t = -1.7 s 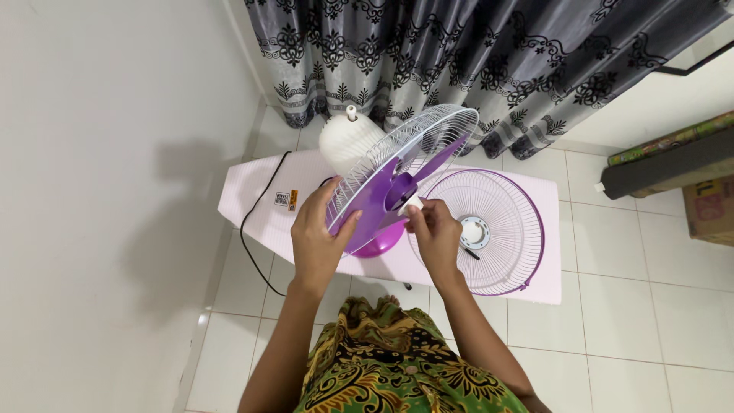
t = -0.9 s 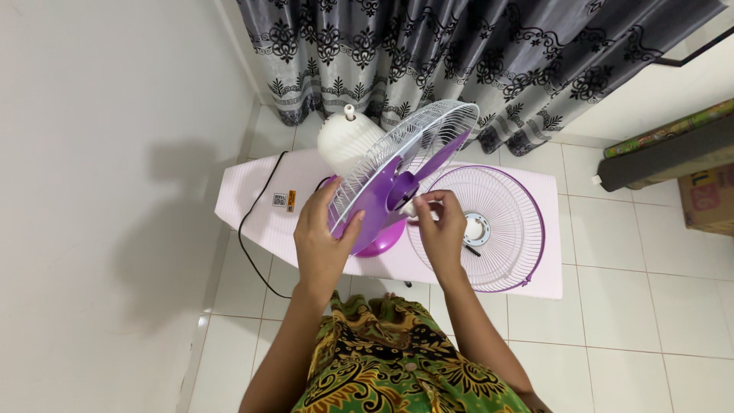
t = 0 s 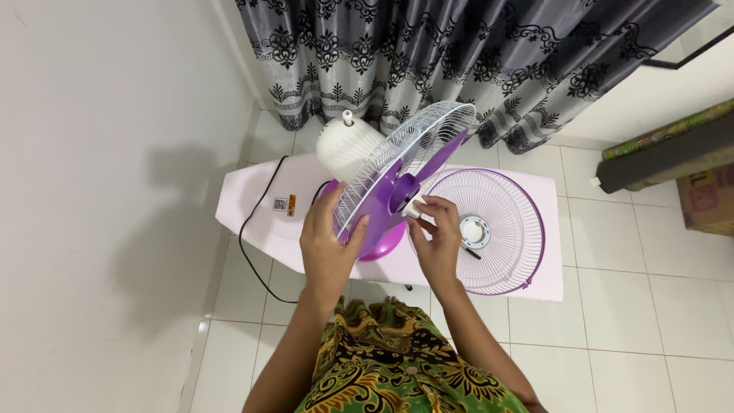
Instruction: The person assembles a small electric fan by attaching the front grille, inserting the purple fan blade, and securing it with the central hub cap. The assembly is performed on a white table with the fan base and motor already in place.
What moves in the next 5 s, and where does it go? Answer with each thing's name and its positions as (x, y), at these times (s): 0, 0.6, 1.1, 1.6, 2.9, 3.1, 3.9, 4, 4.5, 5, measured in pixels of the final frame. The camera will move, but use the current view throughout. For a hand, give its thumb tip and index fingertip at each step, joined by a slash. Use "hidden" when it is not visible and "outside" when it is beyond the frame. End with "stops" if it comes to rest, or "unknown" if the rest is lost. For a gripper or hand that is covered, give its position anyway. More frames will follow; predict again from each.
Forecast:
right hand: (410, 221)/(415, 207) (412, 220)/(423, 204) (419, 212)/(424, 204) (430, 212)/(443, 202) (421, 217)/(437, 203) (431, 208)/(425, 206) (415, 228)/(427, 217) (434, 215)/(441, 207) (410, 223)/(423, 208) (413, 219)/(426, 205)

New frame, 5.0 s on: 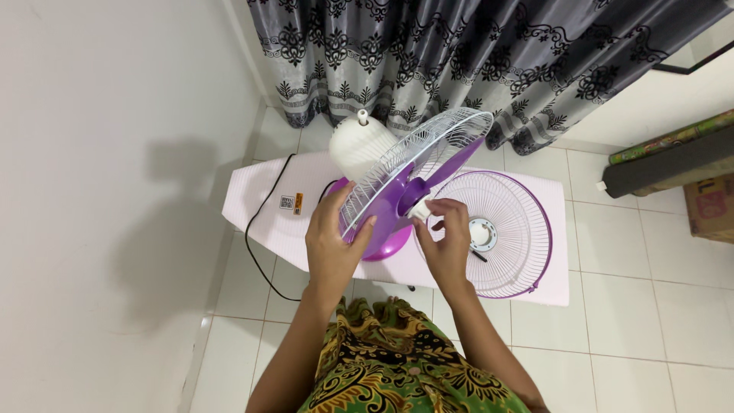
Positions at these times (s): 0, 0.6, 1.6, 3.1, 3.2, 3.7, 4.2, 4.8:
right hand: (415, 221)/(429, 207) (416, 220)/(426, 207) (424, 220)/(433, 213) (436, 225)/(446, 215) (433, 217)/(427, 219) (433, 226)/(444, 207) (414, 234)/(417, 221) (415, 228)/(430, 212)

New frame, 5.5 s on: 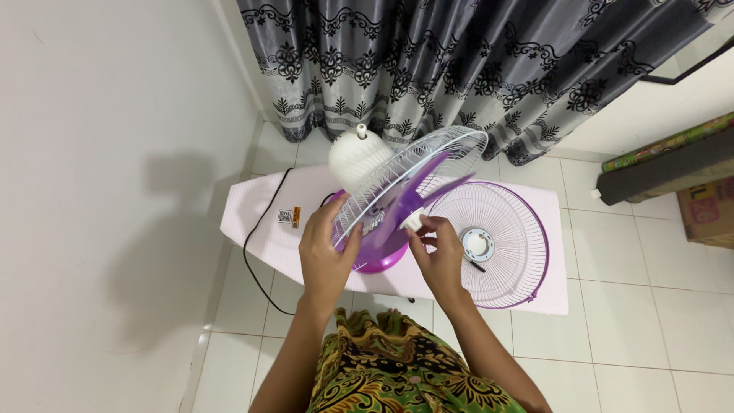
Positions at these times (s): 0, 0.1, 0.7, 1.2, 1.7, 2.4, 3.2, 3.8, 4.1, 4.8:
left hand: (360, 224)/(343, 195) (358, 229)/(339, 198) (385, 230)/(376, 198) (381, 227)/(380, 219) (379, 225)/(377, 221) (378, 227)/(379, 215) (380, 226)/(378, 219) stops
right hand: (410, 231)/(423, 219) (409, 230)/(421, 217) (403, 229)/(419, 215) (405, 220)/(399, 234) (396, 230)/(415, 232) (410, 215)/(400, 238) (398, 230)/(409, 235) (412, 219)/(399, 237) (406, 218)/(405, 239) (395, 228)/(411, 233)

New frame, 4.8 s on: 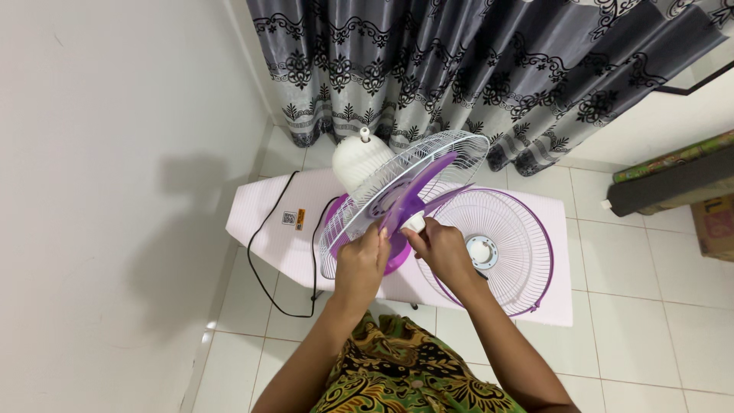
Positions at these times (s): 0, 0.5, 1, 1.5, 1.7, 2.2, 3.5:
left hand: (385, 233)/(384, 223) (379, 233)/(380, 225) (381, 234)/(382, 224) (384, 233)/(385, 223) (383, 234)/(383, 219) (425, 271)/(424, 279) (448, 233)/(443, 227)
right hand: (403, 232)/(419, 238) (406, 228)/(406, 242) (402, 233)/(417, 244) (403, 234)/(423, 239) (406, 232)/(421, 228) (456, 235)/(459, 228) (487, 272)/(490, 265)

